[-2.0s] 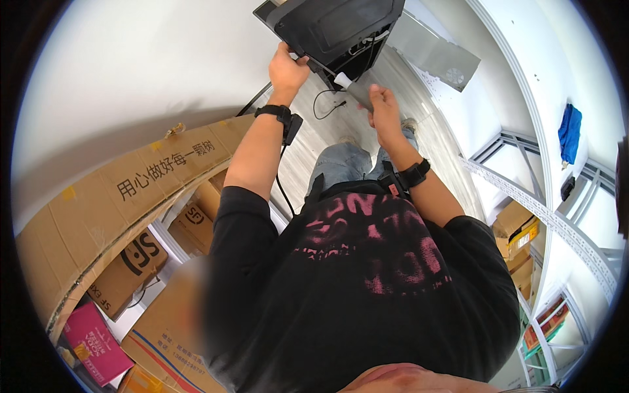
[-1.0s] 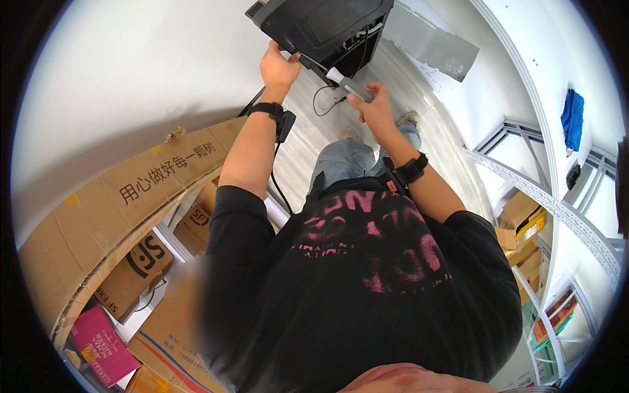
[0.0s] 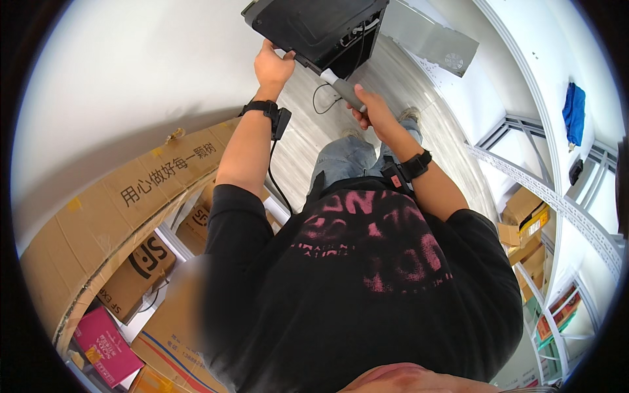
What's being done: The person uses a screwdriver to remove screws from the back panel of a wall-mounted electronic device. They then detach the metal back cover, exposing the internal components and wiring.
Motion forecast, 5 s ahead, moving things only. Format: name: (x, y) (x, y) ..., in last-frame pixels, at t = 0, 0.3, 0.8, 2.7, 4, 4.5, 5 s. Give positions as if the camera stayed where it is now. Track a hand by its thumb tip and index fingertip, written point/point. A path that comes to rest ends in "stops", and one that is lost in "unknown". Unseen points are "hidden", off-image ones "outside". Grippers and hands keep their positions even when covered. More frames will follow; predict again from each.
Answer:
gray-handled screwdriver: (332, 80) (344, 81) (430, 86) (473, 48) (341, 97) (339, 94) (337, 92)
left hand: (291, 54)/(278, 44) (291, 53)/(278, 45) (313, 81)/(306, 76) (419, 2)/(424, 5) (306, 70)/(308, 71) (306, 70)/(306, 70) (301, 65)/(292, 59)
right hand: (358, 84)/(350, 107) (368, 89)/(363, 113) (444, 106)/(439, 111) (496, 67)/(488, 62) (354, 112)/(354, 109) (350, 108)/(352, 106) (349, 110)/(357, 100)

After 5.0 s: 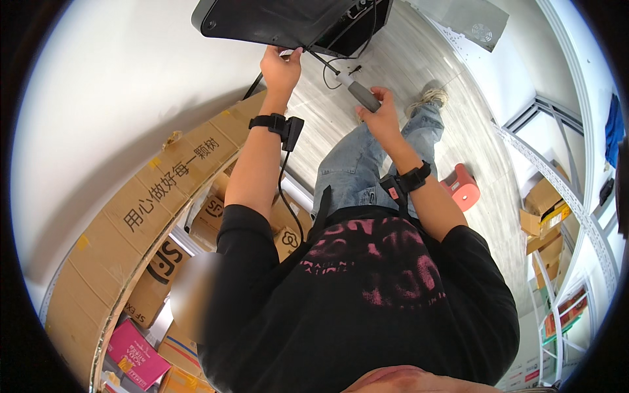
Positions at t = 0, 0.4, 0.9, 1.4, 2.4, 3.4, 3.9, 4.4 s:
gray-handled screwdriver: (347, 81) (348, 78) (343, 83) (347, 78) (347, 79) (343, 80) (368, 87) (472, 81)
left hand: (299, 51)/(287, 44) (298, 50)/(288, 45) (299, 50)/(288, 47) (298, 50)/(288, 47) (298, 49)/(287, 45) (296, 50)/(287, 44) (299, 48)/(284, 39) (363, 69)/(356, 58)
right hand: (362, 102)/(372, 89) (366, 98)/(374, 92) (362, 98)/(367, 97) (370, 93)/(371, 93) (372, 90)/(368, 95) (368, 91)/(359, 111) (388, 102)/(385, 119) (486, 107)/(480, 112)

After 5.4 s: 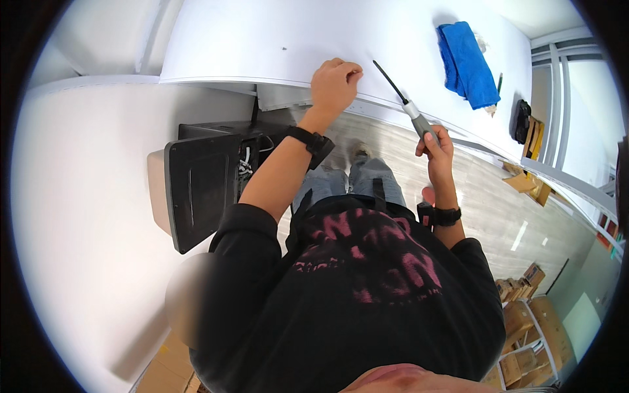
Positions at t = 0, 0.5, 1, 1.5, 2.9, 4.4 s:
gray-handled screwdriver: (412, 110) (351, 107) (303, 128) (288, 149) (281, 149) (271, 145)
left hand: (359, 74)/(358, 72) (279, 89)/(285, 90) (240, 135)/(244, 133) (242, 157)/(246, 156) (226, 139)/(224, 138) (226, 138)/(226, 139)
right hand: (427, 132)/(424, 131) (374, 120)/(374, 117) (327, 134)/(328, 127) (310, 153)/(310, 137) (294, 156)/(297, 154) (286, 150)/(292, 145)

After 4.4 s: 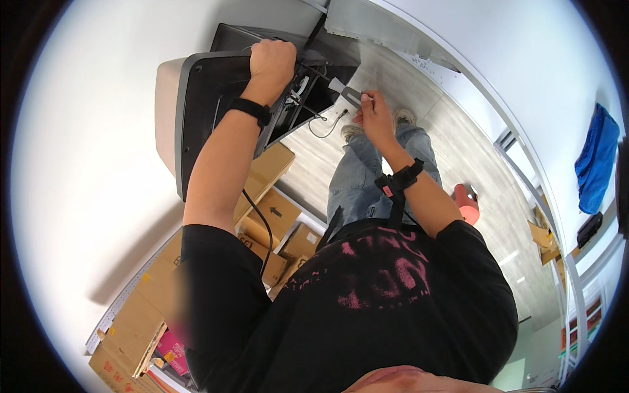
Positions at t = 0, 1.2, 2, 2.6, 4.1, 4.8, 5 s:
gray-handled screwdriver: (338, 86) (343, 87) (337, 90) (337, 92) (338, 92) (383, 103) (383, 105)
left hand: (280, 59)/(279, 59) (288, 55)/(286, 56) (286, 57)/(285, 57) (284, 56)/(283, 57) (298, 57)/(297, 58) (320, 76)/(322, 77) (317, 83)/(321, 80)
right hand: (356, 101)/(364, 96) (356, 103)/(367, 97) (357, 99)/(355, 108) (357, 102)/(357, 116) (356, 102)/(356, 116) (402, 117)/(400, 109) (404, 117)/(403, 107)

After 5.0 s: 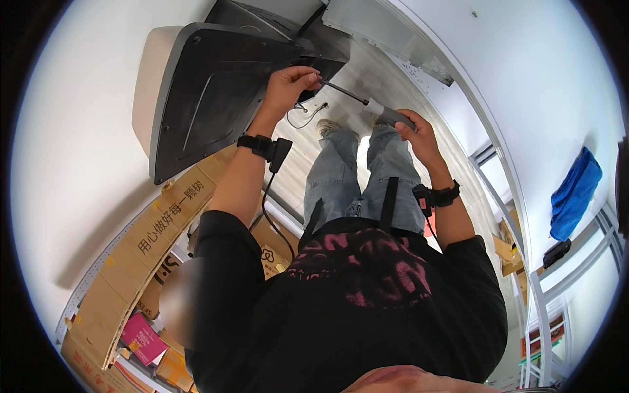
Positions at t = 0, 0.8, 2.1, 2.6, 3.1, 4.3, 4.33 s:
gray-handled screwdriver: (375, 108) (373, 107) (341, 88) stops
left hand: (313, 75)/(317, 72) (308, 87)/(312, 82) (299, 56)/(303, 54) (300, 55)/(304, 53) (303, 55)/(311, 53) (296, 53)/(306, 49) (296, 53)/(306, 49)
right hand: (396, 124)/(394, 113) (396, 117)/(392, 111) (355, 108)/(363, 99) (352, 101)/(359, 93) (353, 104)/(360, 98) (354, 101)/(369, 96) (354, 101)/(369, 96)

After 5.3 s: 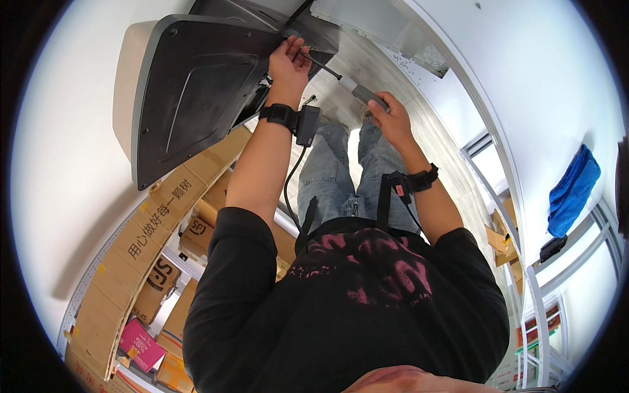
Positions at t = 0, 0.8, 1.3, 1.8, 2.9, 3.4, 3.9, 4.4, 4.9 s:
gray-handled screwdriver: (349, 84) (363, 108) (353, 102) (363, 65) (457, 100) stops
gray metal cover panel with round vent: (378, 26) (378, 26) (378, 26) (378, 26) (378, 26) (378, 26) (378, 26) (401, 41) (410, 44)
left hand: (284, 43)/(293, 38) (323, 82)/(330, 84) (319, 88)/(325, 91) (332, 57)/(338, 59) (412, 82)/(412, 80) (406, 78)/(404, 77) (395, 79)/(395, 78) (388, 79)/(389, 78) (413, 67)/(416, 59)
right hand: (370, 101)/(370, 100) (382, 123)/(381, 121) (363, 116)/(367, 103) (372, 72)/(374, 64) (452, 103)/(458, 106) (454, 102)/(463, 105) (416, 66)/(418, 62) (417, 59)/(419, 58) (438, 77)/(438, 75)

